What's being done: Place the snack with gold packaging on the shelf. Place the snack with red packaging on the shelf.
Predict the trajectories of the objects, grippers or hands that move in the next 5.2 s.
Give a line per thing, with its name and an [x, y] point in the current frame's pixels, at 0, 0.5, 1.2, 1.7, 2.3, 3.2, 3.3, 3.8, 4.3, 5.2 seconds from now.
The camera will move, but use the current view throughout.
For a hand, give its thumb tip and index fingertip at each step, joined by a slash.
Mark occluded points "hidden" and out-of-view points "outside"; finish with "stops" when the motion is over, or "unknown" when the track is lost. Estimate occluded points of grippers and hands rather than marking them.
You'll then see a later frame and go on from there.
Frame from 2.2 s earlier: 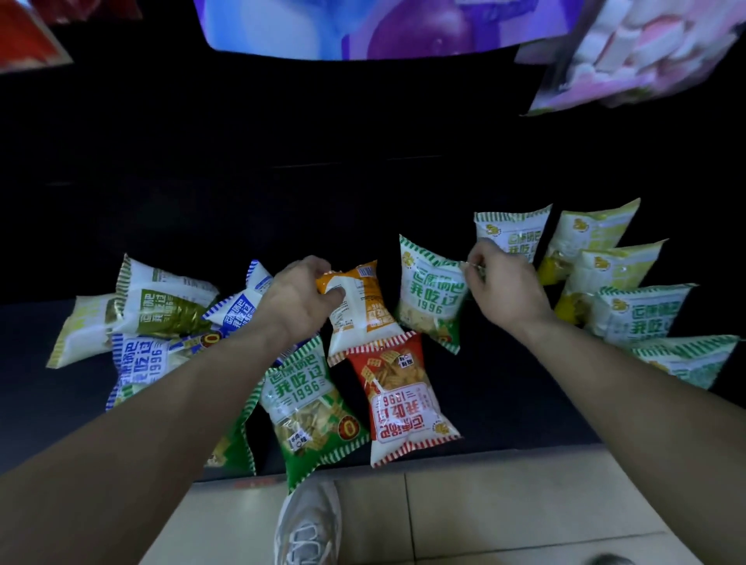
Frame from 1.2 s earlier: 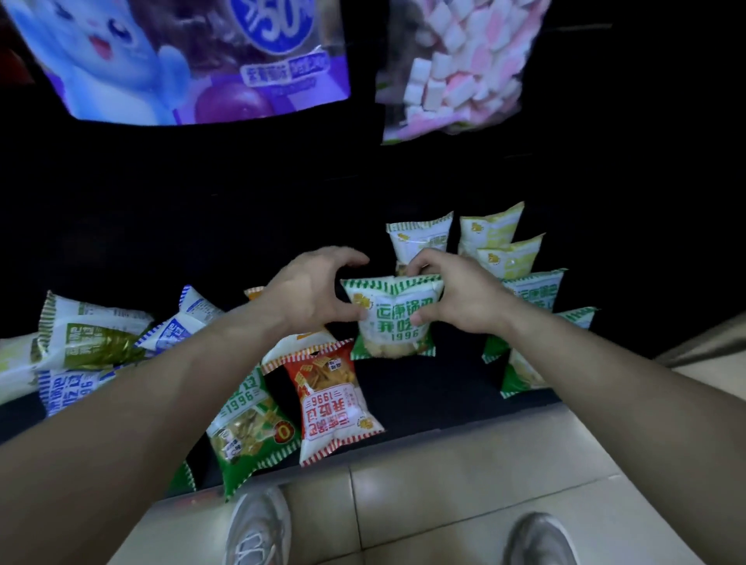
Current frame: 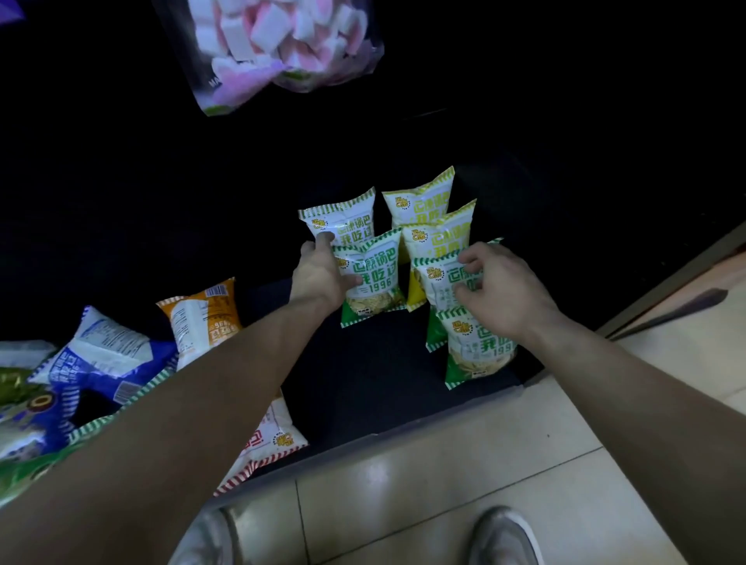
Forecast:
red and white snack bag: [268, 440] [268, 440] [243, 415] [248, 426] [261, 405] [216, 422] [221, 420] [319, 337] [388, 319] [386, 308]
left hand: [359, 276]/[332, 234] [302, 299]/[280, 251] [136, 451]/[128, 394] [133, 449]/[127, 390] [180, 433]/[176, 364] [185, 437]/[179, 389] [198, 444]/[201, 374] [311, 348]/[291, 288] [381, 324]/[367, 275] [147, 428]/[144, 370]
right hand: [454, 281]/[459, 253] [377, 297]/[385, 255] [222, 443]/[268, 403] [225, 458]/[265, 409] [260, 419]/[276, 351] [228, 420]/[228, 381] [226, 415]/[223, 379] [415, 301]/[428, 263] [493, 302]/[499, 278] [259, 391]/[274, 338]

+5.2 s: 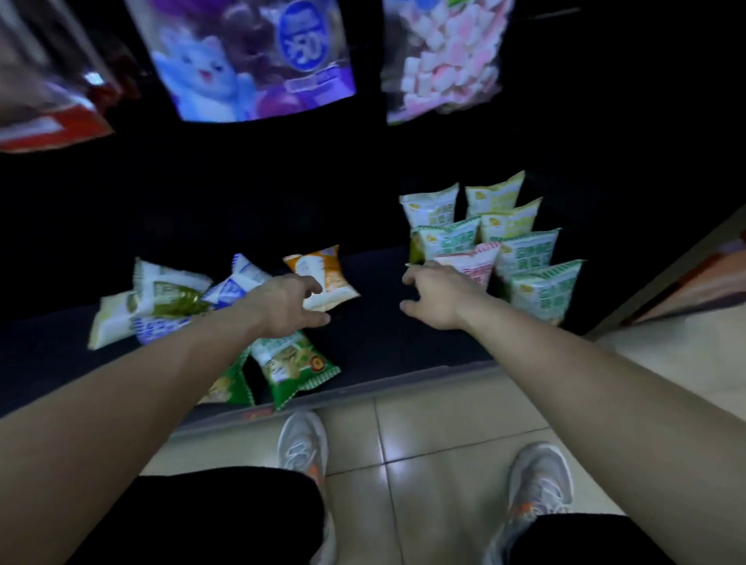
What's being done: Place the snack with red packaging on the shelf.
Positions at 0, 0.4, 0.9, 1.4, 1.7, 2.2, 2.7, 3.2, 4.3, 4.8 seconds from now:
green and white snack bag: [291, 363] [279, 355] [293, 345] [356, 290] [420, 297] [476, 319] [486, 320] [475, 317] stops
orange and white snack bag: [323, 277] [323, 277] [323, 277] [323, 277] [323, 277] [323, 277] [323, 277] [323, 277] [314, 281] [298, 268]
left hand: [330, 317]/[317, 286] [245, 354]/[236, 322] [241, 345]/[229, 316] [335, 301]/[326, 266] [414, 294]/[402, 261] [471, 317]/[460, 291] [480, 315]/[469, 280] [444, 295]/[429, 251] [275, 302]/[261, 282] [273, 292]/[260, 271]
right hand: [401, 301]/[404, 274] [287, 359]/[312, 345] [285, 370]/[311, 339] [370, 328]/[374, 268] [487, 290]/[500, 250] [558, 304]/[563, 270] [551, 313]/[554, 274] [501, 295]/[509, 257] [325, 300]/[334, 276] [320, 271]/[322, 271]

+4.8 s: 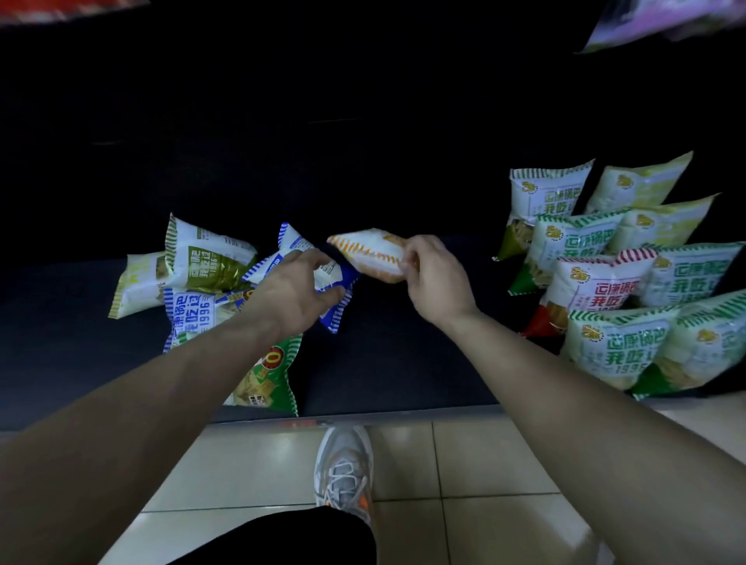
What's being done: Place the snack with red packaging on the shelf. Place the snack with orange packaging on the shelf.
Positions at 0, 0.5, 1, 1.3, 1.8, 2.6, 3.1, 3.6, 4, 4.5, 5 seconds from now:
orange and white snack bag: [373, 254] [396, 293] [406, 302] [473, 288] [463, 223] [471, 217] [465, 211] stops
green and white snack bag: [262, 375] [262, 375] [262, 375] [262, 375] [262, 375] [262, 375] [262, 375] [262, 375] [228, 379] [229, 361] [340, 415]
left hand: [343, 286]/[325, 253] [345, 289]/[328, 254] [386, 319]/[383, 253] [471, 298]/[454, 236] [471, 222]/[445, 182] [470, 211]/[442, 171] [378, 331]/[350, 270] [172, 404]/[156, 334] [155, 404]/[142, 353] [159, 397]/[138, 332] [300, 457]/[274, 341]
right hand: [403, 262]/[406, 263] [413, 268]/[420, 247] [420, 317]/[414, 254] [495, 300]/[497, 218] [601, 213]/[616, 178] [574, 231]/[578, 205] [544, 272]/[542, 223] [293, 371]/[310, 326] [229, 395]/[256, 342] [250, 388]/[267, 321] [377, 464]/[397, 305]

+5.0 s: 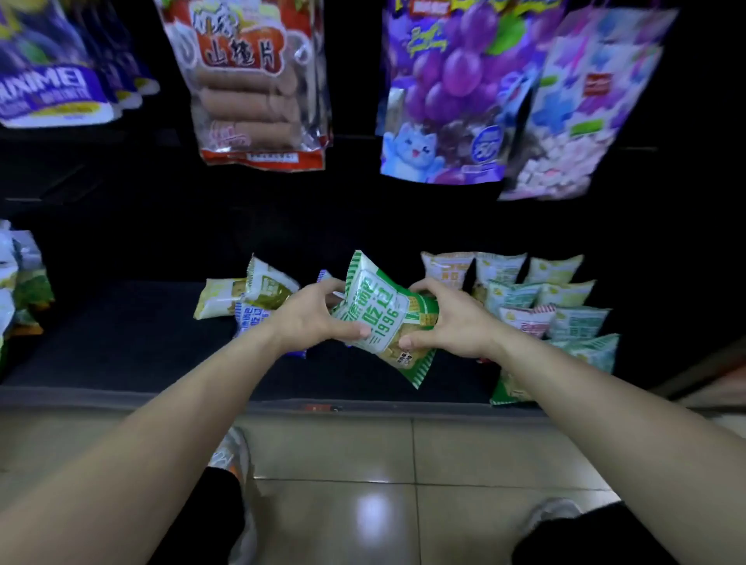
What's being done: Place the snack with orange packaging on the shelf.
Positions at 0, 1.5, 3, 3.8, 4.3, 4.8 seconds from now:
green and white snack bag: [388, 318] [458, 304] [452, 299] stops
blue and white snack bag: [325, 283] [325, 283] [327, 298] [344, 316] [372, 302] [428, 327]
left hand: [371, 335]/[359, 297] [458, 305]/[457, 273] [271, 327]/[260, 305] [280, 321]/[272, 299] [339, 315]/[323, 272] [423, 340]/[409, 298]
right hand: [398, 344]/[409, 292] [516, 300]/[527, 283] [328, 327]/[340, 295] [344, 334]/[361, 312] [384, 326]/[386, 283] [463, 327]/[469, 288]

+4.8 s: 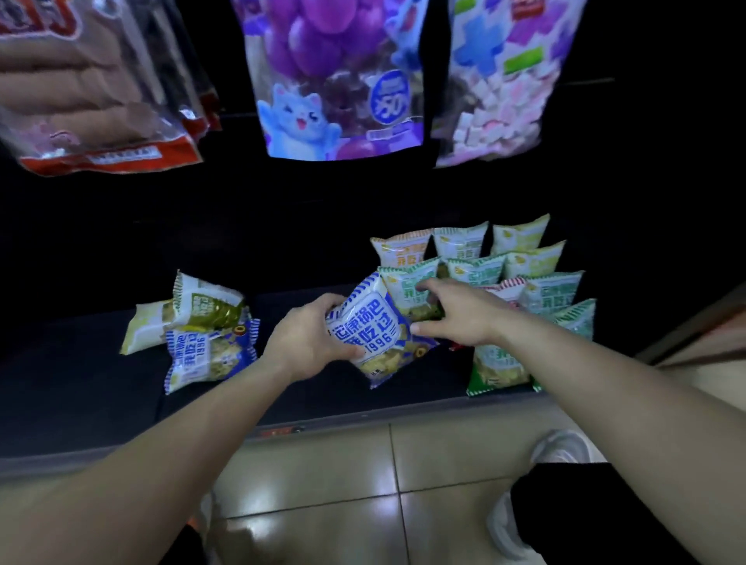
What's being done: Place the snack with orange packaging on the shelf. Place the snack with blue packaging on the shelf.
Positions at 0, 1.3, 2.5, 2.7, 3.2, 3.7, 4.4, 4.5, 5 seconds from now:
blue and white snack bag: [377, 330] [427, 323] [425, 317] stops
blue and white snack bag: [210, 354] [210, 354] [210, 354] [210, 354] [203, 373] [199, 383] [316, 330] [347, 336] [432, 360]
left hand: [364, 352]/[346, 301] [420, 329]/[418, 291] [132, 394]/[111, 360] [129, 388]/[114, 359] [144, 404]/[134, 376] [134, 396]/[123, 368] [301, 364]/[293, 312] [337, 361]/[322, 317] [426, 368]/[418, 323]
right hand: [410, 328]/[415, 278] [469, 313]/[472, 283] [229, 358]/[236, 327] [221, 350]/[219, 324] [208, 380]/[231, 350] [204, 398]/[224, 370] [335, 361]/[336, 310] [380, 358]/[383, 305] [516, 326]/[522, 307]

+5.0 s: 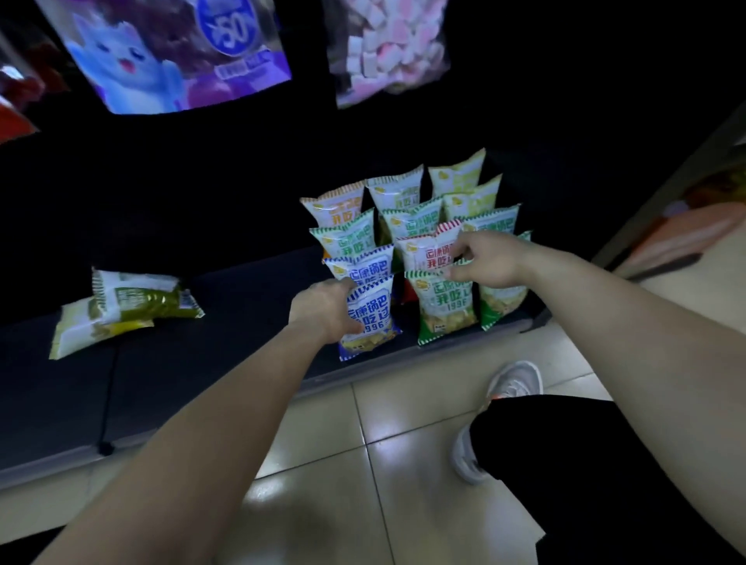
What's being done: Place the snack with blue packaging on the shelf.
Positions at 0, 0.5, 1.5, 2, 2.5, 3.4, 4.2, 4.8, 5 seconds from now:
gold and white snack bag: [142, 296] [142, 296] [142, 296] [142, 296] [126, 293] [145, 310] [180, 328] [191, 303] [213, 283]
left hand: [364, 326]/[353, 282] [367, 322]/[363, 280] [204, 329]/[190, 293] [58, 344]/[43, 319] [80, 336]/[65, 323] [75, 341]/[59, 329] [95, 335]/[80, 321] [130, 328]/[129, 287] [172, 311]/[165, 272]
right hand: [441, 270]/[451, 250] [440, 269]/[448, 250] [281, 304]/[286, 269] [158, 329]/[162, 299] [105, 324]/[127, 281] [148, 319]/[122, 288] [195, 338]/[173, 304] [208, 308]/[191, 273] [233, 290]/[226, 246]

